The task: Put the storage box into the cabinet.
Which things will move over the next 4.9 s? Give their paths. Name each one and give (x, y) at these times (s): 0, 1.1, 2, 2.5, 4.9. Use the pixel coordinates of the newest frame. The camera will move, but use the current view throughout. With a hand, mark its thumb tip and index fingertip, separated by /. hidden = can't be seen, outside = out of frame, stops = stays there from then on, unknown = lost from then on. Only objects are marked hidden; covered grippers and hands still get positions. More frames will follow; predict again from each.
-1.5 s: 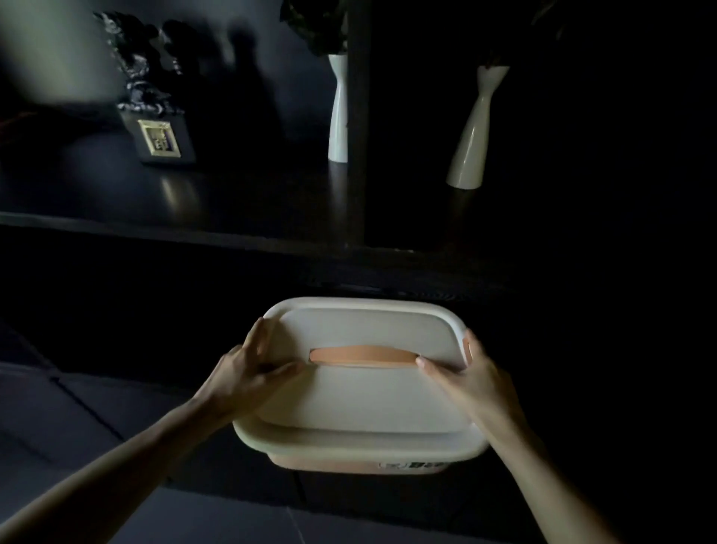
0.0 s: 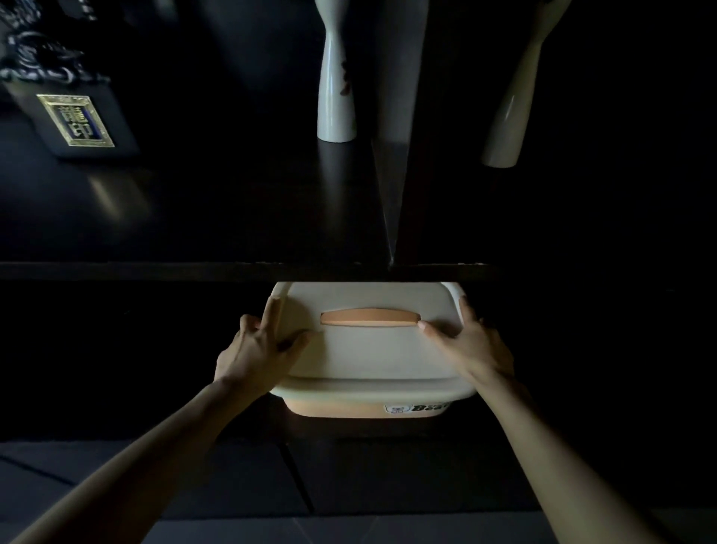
black cabinet door: (414, 477) (414, 477) (423, 493) outside (520, 541)
left hand: (311, 333)/(279, 291) (236, 514)/(224, 445) (240, 501)/(224, 438) (239, 530)/(249, 466) (323, 356)/(272, 311)
right hand: (419, 320)/(465, 293) (285, 514)/(314, 457) (286, 519)/(305, 495) outside (394, 342)/(452, 295)

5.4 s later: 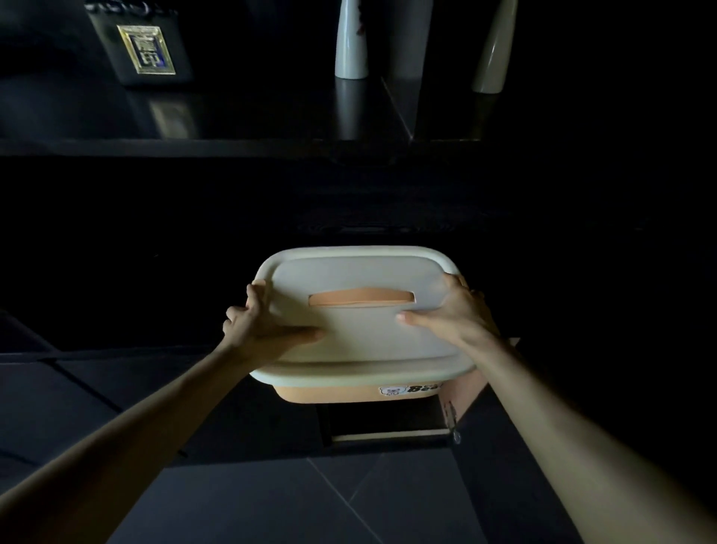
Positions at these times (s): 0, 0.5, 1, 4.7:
orange storage box with white lid: (362, 322) (368, 436) (397, 424) (394, 385)
right hand: (394, 315)/(436, 277) (405, 444)/(452, 397) (427, 431)/(456, 401) (447, 362)/(466, 324)

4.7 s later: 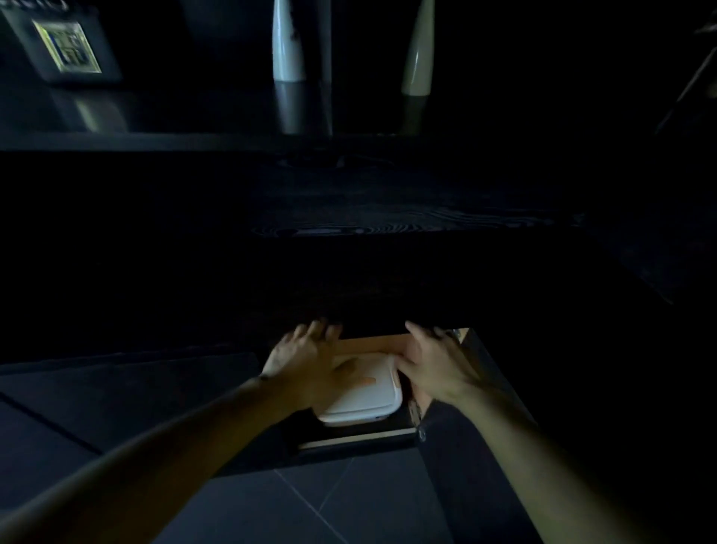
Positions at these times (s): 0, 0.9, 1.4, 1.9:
black cabinet door: (479, 454) (531, 495) (435, 462) (374, 402)
left hand: (359, 353)/(340, 312) (386, 340)/(359, 283) (324, 346)/(302, 294) (229, 305)/(211, 262)
right hand: (390, 350)/(409, 314) (506, 444)/(536, 402) (404, 466)/(422, 439) (278, 417)/(290, 404)

